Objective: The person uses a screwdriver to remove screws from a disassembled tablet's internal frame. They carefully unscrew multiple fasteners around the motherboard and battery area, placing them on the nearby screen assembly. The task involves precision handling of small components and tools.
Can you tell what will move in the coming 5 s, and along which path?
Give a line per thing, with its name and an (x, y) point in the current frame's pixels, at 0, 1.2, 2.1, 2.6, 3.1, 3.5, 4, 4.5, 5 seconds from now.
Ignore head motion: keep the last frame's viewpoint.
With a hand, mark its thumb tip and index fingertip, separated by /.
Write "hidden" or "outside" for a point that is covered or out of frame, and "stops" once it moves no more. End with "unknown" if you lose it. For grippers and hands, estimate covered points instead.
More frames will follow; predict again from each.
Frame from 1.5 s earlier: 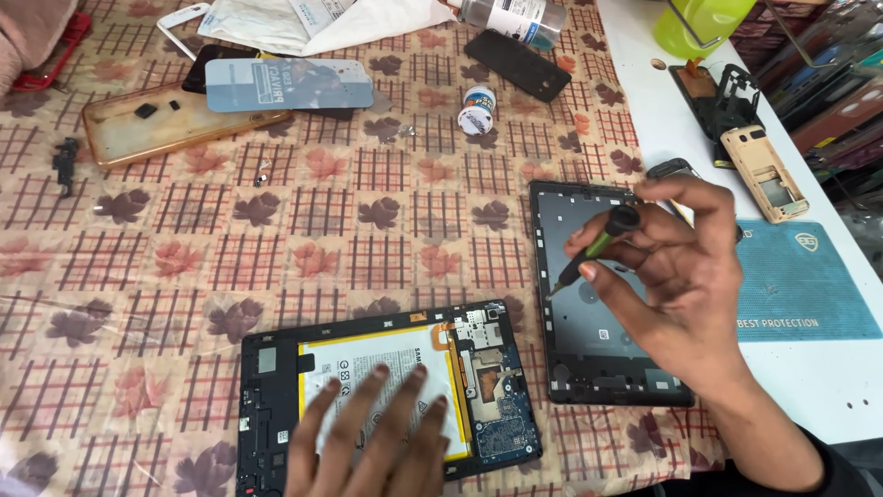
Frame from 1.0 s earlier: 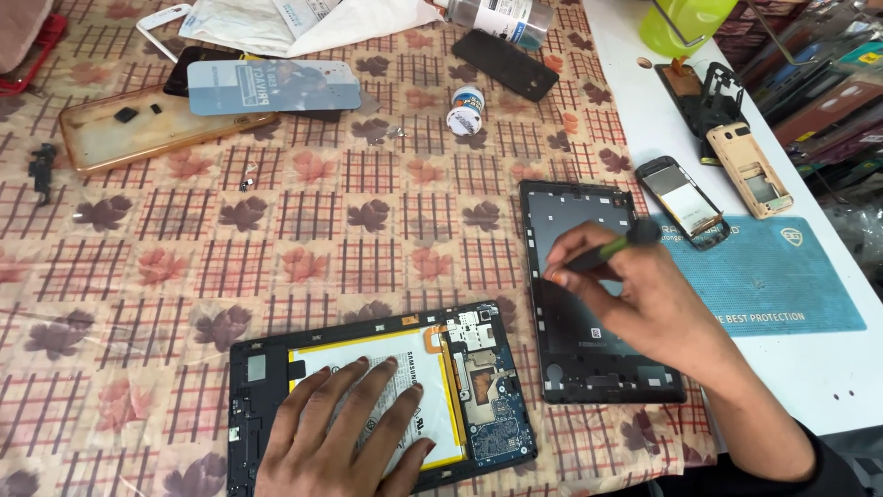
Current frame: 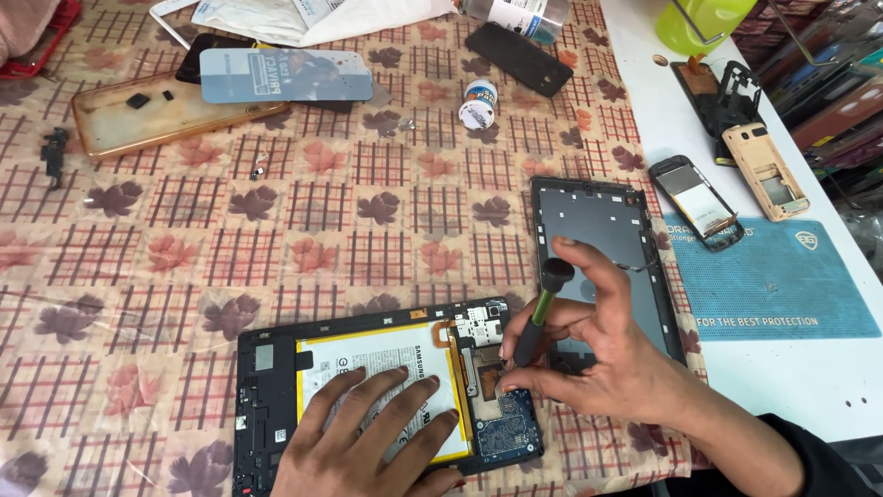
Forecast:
black and green screwdriver: (534, 324) (561, 375) (555, 355) (550, 353) (554, 354) (597, 271) (586, 244) (631, 208) (630, 213)
left hand: (460, 478)/(436, 426) (460, 487)/(457, 421) (478, 488)/(461, 408) (478, 481)/(461, 408) stops
right hand: (511, 377)/(558, 251) (569, 407)/(595, 375) (565, 384)/(605, 330) (561, 386)/(590, 322) (561, 375)/(601, 320) (604, 278)/(660, 230) (576, 272)/(569, 242) (607, 237)/(610, 210) (606, 239)/(611, 216)

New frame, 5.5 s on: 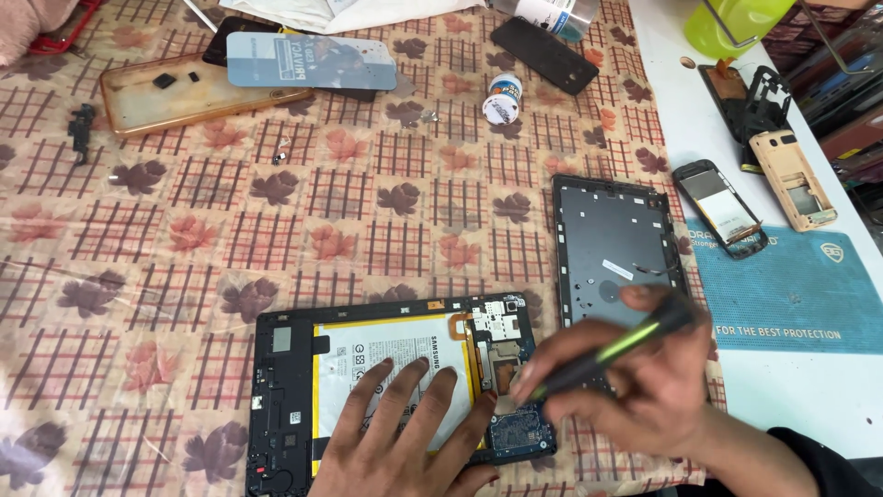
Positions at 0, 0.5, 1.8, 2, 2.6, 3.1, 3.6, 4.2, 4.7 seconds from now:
black and green screwdriver: (586, 364) (541, 395) (542, 402) (539, 403) (545, 400) (550, 393) (552, 395) (573, 388) (574, 373)
left hand: (499, 475)/(481, 401) (496, 476)/(479, 402) (491, 476)/(461, 389) (490, 475)/(463, 390) (491, 473)/(474, 404) (491, 473)/(473, 402) (492, 471)/(475, 403) (496, 461)/(483, 412) (488, 425)/(480, 411)
right hand: (563, 396)/(611, 303) (589, 370)/(523, 389) (554, 451)/(543, 394) (529, 449)/(568, 388) (567, 434)/(591, 383) (577, 402)/(602, 365) (573, 417)/(605, 356) (588, 405)/(640, 353) (597, 379)/(640, 315)

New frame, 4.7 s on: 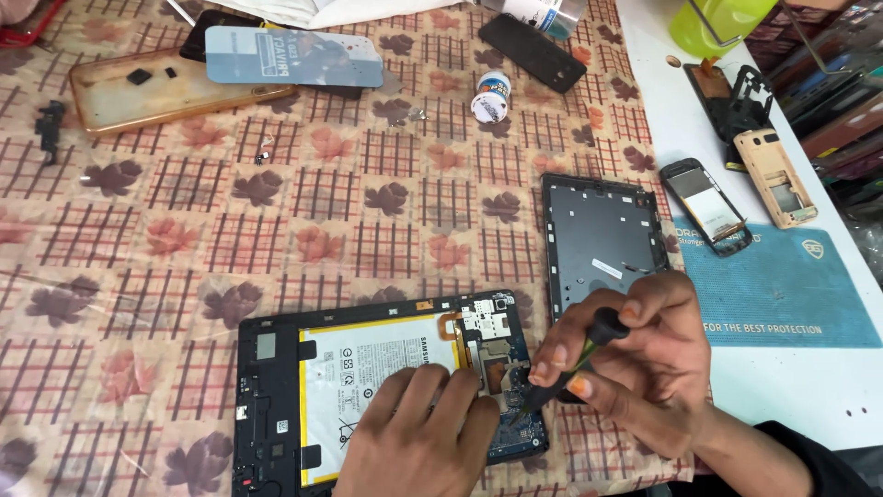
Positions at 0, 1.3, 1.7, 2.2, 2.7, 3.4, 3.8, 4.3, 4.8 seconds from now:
black and green screwdriver: (563, 373) (671, 286) (746, 237) (581, 394) (575, 413) (579, 415) (588, 429) (592, 430) (601, 435)
left hand: (477, 426)/(469, 412) (528, 404)/(522, 406) (609, 367)/(592, 342) (508, 473)/(488, 434) (503, 471)/(484, 440) (507, 472)/(489, 434) stops
right hand: (586, 378)/(628, 314) (682, 295)/(766, 217) (762, 242)/outside (592, 420)/(609, 362) (580, 443)/(598, 401) (584, 444)/(608, 407) (587, 465)/(618, 420) (598, 464)/(640, 430) (613, 476)/(641, 432)

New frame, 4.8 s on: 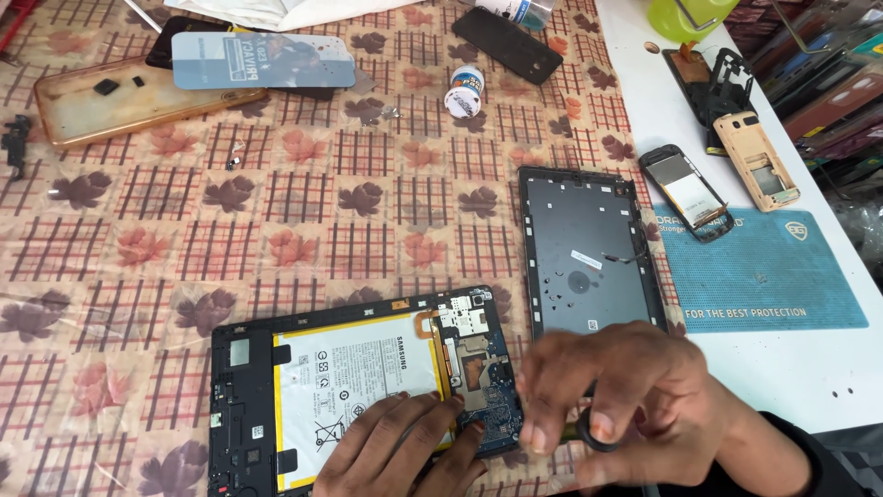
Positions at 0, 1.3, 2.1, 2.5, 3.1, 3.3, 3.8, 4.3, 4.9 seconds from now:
black and green screwdriver: (566, 432) (551, 410) (597, 265) (605, 236) (589, 228) (610, 215) (625, 210) (614, 218) (604, 220)
left hand: (483, 470)/(471, 437) (484, 469)/(469, 433) (482, 471)/(467, 434) (482, 470)/(466, 432) (484, 470)/(469, 433) (482, 468)/(468, 433) (464, 470)/(452, 438) (343, 475)/(290, 344) (278, 427)/(229, 314)
right hand: (581, 472)/(600, 428) (566, 448)/(593, 400) (600, 263)/(632, 231) (612, 218)/(662, 195) (572, 261)/(575, 239) (590, 248)/(586, 229) (583, 244)/(594, 217) (579, 258)/(601, 207) (593, 229)/(593, 203)

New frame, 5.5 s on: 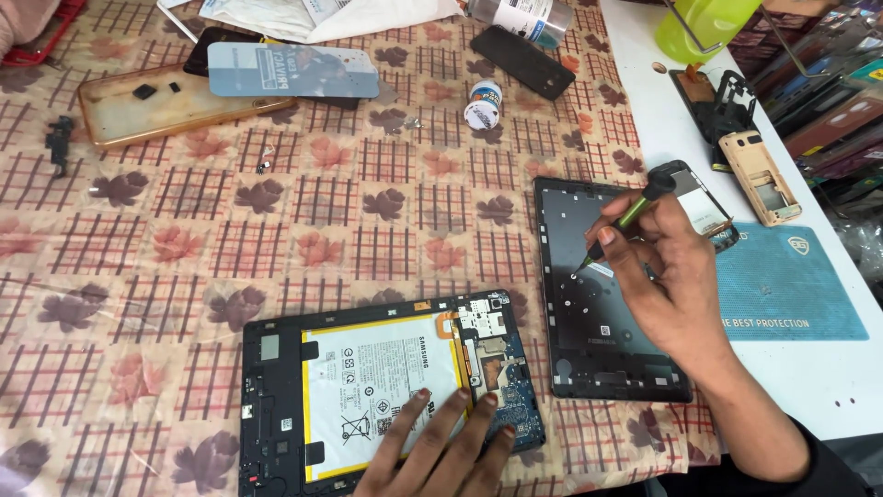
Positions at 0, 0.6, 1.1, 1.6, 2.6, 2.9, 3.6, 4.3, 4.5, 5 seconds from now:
black and green screwdriver: (615, 229) (601, 255) (581, 268) (582, 264) (580, 252) (584, 248) (582, 262) (584, 273) (580, 278) (578, 285)
left hand: (503, 469)/(501, 438) (493, 467)/(498, 458) (498, 465)/(494, 461) (497, 465)/(496, 460) (499, 357)/(517, 324) (510, 348)/(521, 325) (501, 341)/(517, 296) (493, 326)/(513, 292) (488, 315)/(511, 291) (483, 311)/(508, 288)
right hand: (606, 232)/(611, 218) (581, 261)/(611, 222) (564, 280)/(605, 230) (564, 276)/(606, 224) (558, 270)/(597, 219) (565, 264)/(602, 213) (564, 274)/(607, 223) (568, 286)/(596, 229) (564, 293)/(594, 238) (561, 302)/(591, 249)

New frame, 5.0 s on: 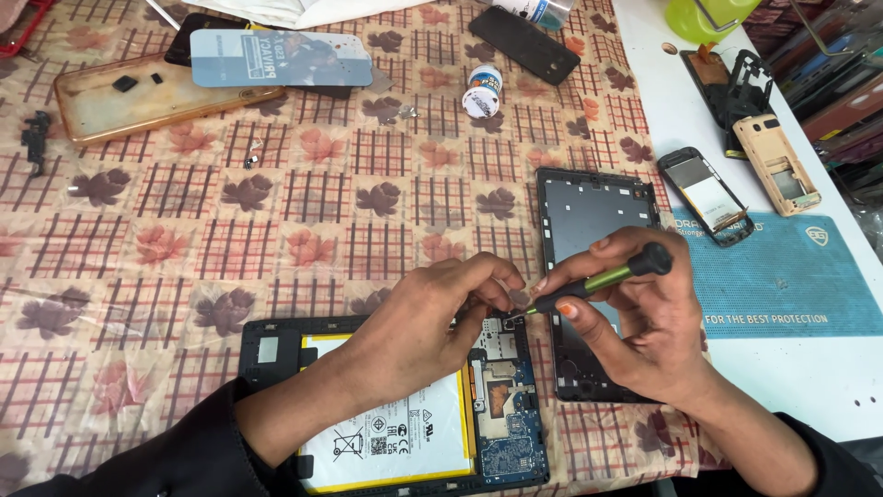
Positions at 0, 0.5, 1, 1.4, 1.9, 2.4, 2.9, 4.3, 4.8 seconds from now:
black and green screwdriver: (586, 286) (590, 281) (587, 277) (588, 277) (580, 315) (586, 316) (584, 305) (597, 295) (604, 296)
left hand: (486, 312)/(512, 288) (485, 315)/(512, 290) (488, 311)/(513, 288) (490, 316)/(515, 290) (489, 320)/(512, 289) (490, 321)/(513, 294) (489, 324)/(513, 299) (497, 342)/(500, 329) (494, 342)/(493, 325)
right hand: (569, 304)/(602, 249) (576, 297)/(612, 243) (569, 294)/(605, 237) (572, 291)/(610, 237) (562, 327)/(600, 284) (568, 325)/(603, 287) (568, 317)/(600, 276) (578, 310)/(620, 256) (585, 309)/(634, 256)

